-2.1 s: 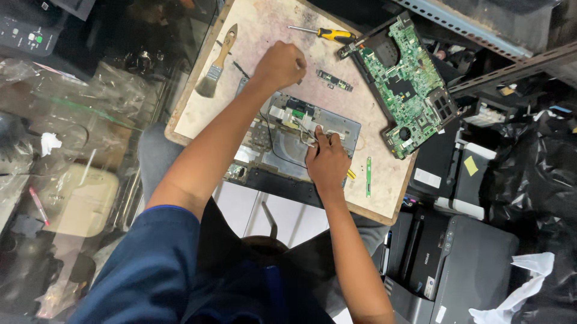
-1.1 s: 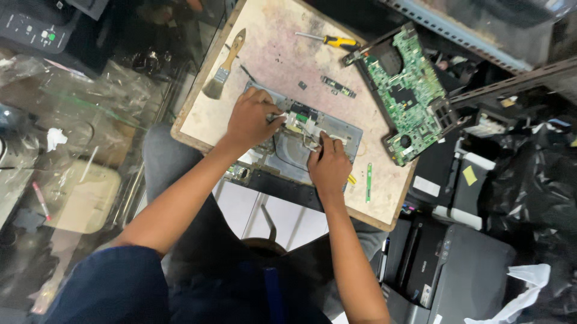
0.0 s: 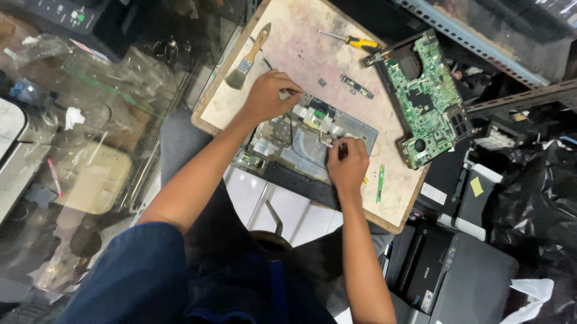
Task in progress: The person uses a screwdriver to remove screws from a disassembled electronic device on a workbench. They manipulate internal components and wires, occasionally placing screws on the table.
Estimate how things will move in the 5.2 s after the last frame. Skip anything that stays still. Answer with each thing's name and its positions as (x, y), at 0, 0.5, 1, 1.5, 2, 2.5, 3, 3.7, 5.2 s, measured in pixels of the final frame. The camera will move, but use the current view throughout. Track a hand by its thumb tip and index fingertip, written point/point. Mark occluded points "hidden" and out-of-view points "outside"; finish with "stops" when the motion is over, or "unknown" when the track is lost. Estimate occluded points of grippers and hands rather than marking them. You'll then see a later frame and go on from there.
long screwdriver with yellow handle: (364, 180) (338, 106) (354, 50) (375, 13) (380, 40) (379, 46) (378, 52) (388, 66) (438, 154)
left hand: (299, 96)/(304, 90) (309, 99)/(315, 76) (308, 43)/(312, 35) (296, 43)/(301, 44) (292, 35)/(303, 40) (294, 42)/(299, 44) (299, 50)/(303, 38) (318, 51)/(313, 47) (336, 119)/(333, 117)
right hand: (335, 144)/(338, 144) (342, 118)/(335, 111) (360, 53)/(359, 50) outside/(383, 5) (391, 28)/(391, 32) (390, 34)/(390, 39) (387, 43)/(386, 46) (403, 61)/(402, 55) (464, 161)/(466, 155)

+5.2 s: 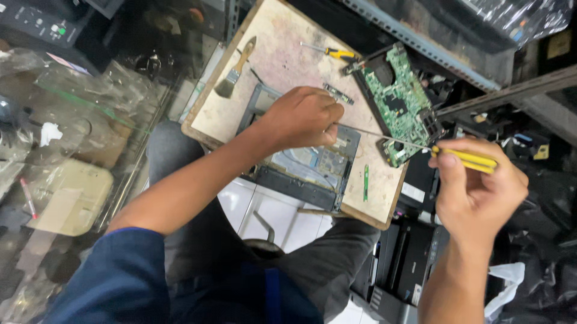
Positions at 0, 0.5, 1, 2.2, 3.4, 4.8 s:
long screwdriver with yellow handle: (422, 147) (383, 125) (376, 123) (382, 114) (376, 130) (356, 131)
left hand: (328, 121)/(325, 120) (323, 130)/(334, 122) (319, 129)/(334, 120) (320, 117)/(336, 103) (312, 141)/(309, 139) (310, 133)/(315, 132)
right hand: (448, 148)/(448, 143) (401, 117)/(397, 118) (393, 113)/(392, 117) (404, 105)/(399, 109) (396, 122)/(393, 126) (365, 119)/(369, 131)

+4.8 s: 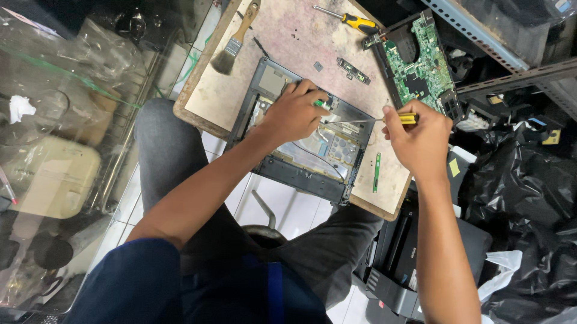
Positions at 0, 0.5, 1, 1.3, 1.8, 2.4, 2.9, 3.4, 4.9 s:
long screwdriver with yellow handle: (375, 121) (378, 102) (379, 104) (378, 97) (382, 107) (382, 104) (390, 104) (365, 104) (366, 112)
left hand: (319, 118)/(325, 116) (355, 115)/(356, 116) (356, 117)/(347, 122) (364, 110)/(358, 114) (363, 117)/(358, 120) (365, 117)/(366, 120) (373, 113)/(363, 120) (355, 111)/(357, 114) (351, 118)/(357, 124)
right hand: (387, 107)/(391, 122) (384, 108)/(386, 82) (385, 113)/(381, 103) (369, 95)/(384, 104) (382, 111)/(382, 100) (388, 102)/(390, 102) (400, 103)/(396, 95) (365, 90)/(383, 99) (411, 81)/(385, 110)

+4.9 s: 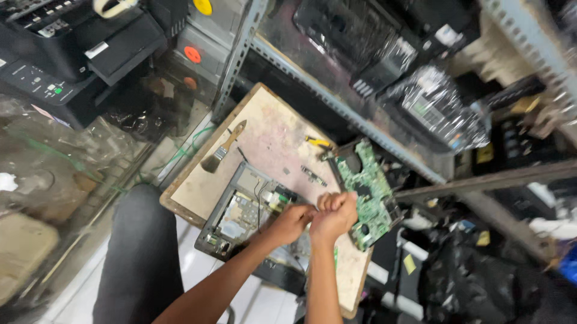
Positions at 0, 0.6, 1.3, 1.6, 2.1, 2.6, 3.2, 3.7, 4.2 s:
long screwdriver with yellow handle: (322, 211) (326, 214) (329, 215) (337, 220) (327, 216) (330, 216) (324, 210) (326, 201) (326, 206)
left hand: (312, 213)/(317, 219) (321, 215)/(317, 220) (325, 211)/(317, 227) (335, 211)/(326, 227) (335, 212)/(323, 226) (321, 216)/(313, 227) (313, 216)/(321, 217) (314, 209)/(322, 205) (268, 197)/(270, 193)
right hand: (353, 191)/(336, 210) (334, 187)/(332, 212) (337, 193)/(327, 195) (340, 227)/(342, 224) (341, 218)/(338, 215) (334, 214)/(338, 228) (328, 210)/(333, 212) (327, 196)/(330, 196) (333, 195)/(337, 198)

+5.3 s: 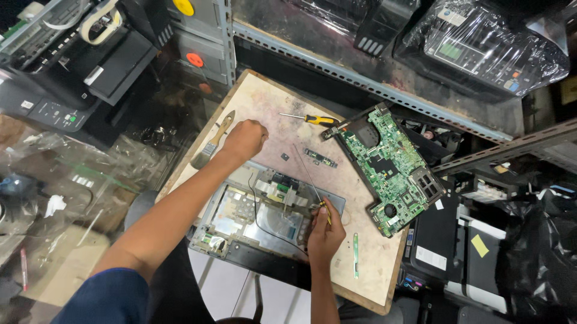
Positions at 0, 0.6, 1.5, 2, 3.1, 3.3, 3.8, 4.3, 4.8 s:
long screwdriver with yellow handle: (315, 189) (315, 190) (317, 194) (309, 200) (327, 195) (329, 189) (348, 212) (346, 242) (334, 245)
left hand: (263, 138)/(264, 139) (255, 133)/(260, 132) (260, 138)/(258, 131) (265, 186)/(269, 175) (263, 189)/(268, 180) (263, 187)/(263, 173) (230, 211)/(226, 185) (227, 234)/(218, 203) (234, 227)/(226, 204)
right hand: (325, 209)/(324, 198) (324, 210)/(323, 198) (326, 210)/(325, 199) (323, 206)/(320, 205) (340, 191)/(342, 193) (340, 187)/(343, 187) (379, 210)/(385, 212) (377, 249)/(392, 244) (360, 254)/(373, 250)

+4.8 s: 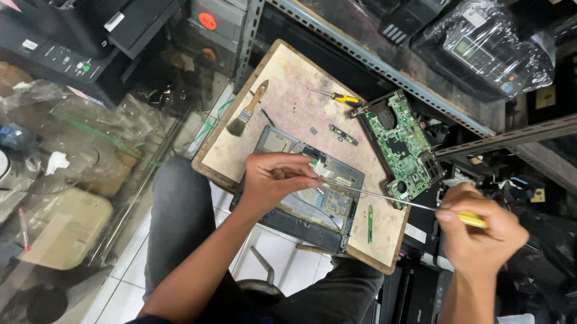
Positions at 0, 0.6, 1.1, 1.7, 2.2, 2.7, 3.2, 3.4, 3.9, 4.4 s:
long screwdriver with yellow handle: (410, 203) (371, 204) (359, 207) (363, 157) (348, 156) (337, 160) (341, 159) (353, 156) (347, 156) (348, 156)
left hand: (315, 186)/(311, 163) (307, 202)/(303, 190) (299, 198)/(298, 180) (311, 160)/(314, 150) (293, 162)/(298, 152) (293, 162)/(298, 158) (291, 157)/(297, 158) (295, 165)/(296, 156) (294, 161)/(295, 157) (296, 158)/(296, 155)
right hand: (438, 210)/(448, 207) (394, 199)/(396, 205) (373, 213)/(376, 205) (383, 149)/(386, 154) (361, 150)/(361, 152) (354, 154)/(353, 155) (359, 153)/(358, 155) (369, 152)/(369, 154) stops

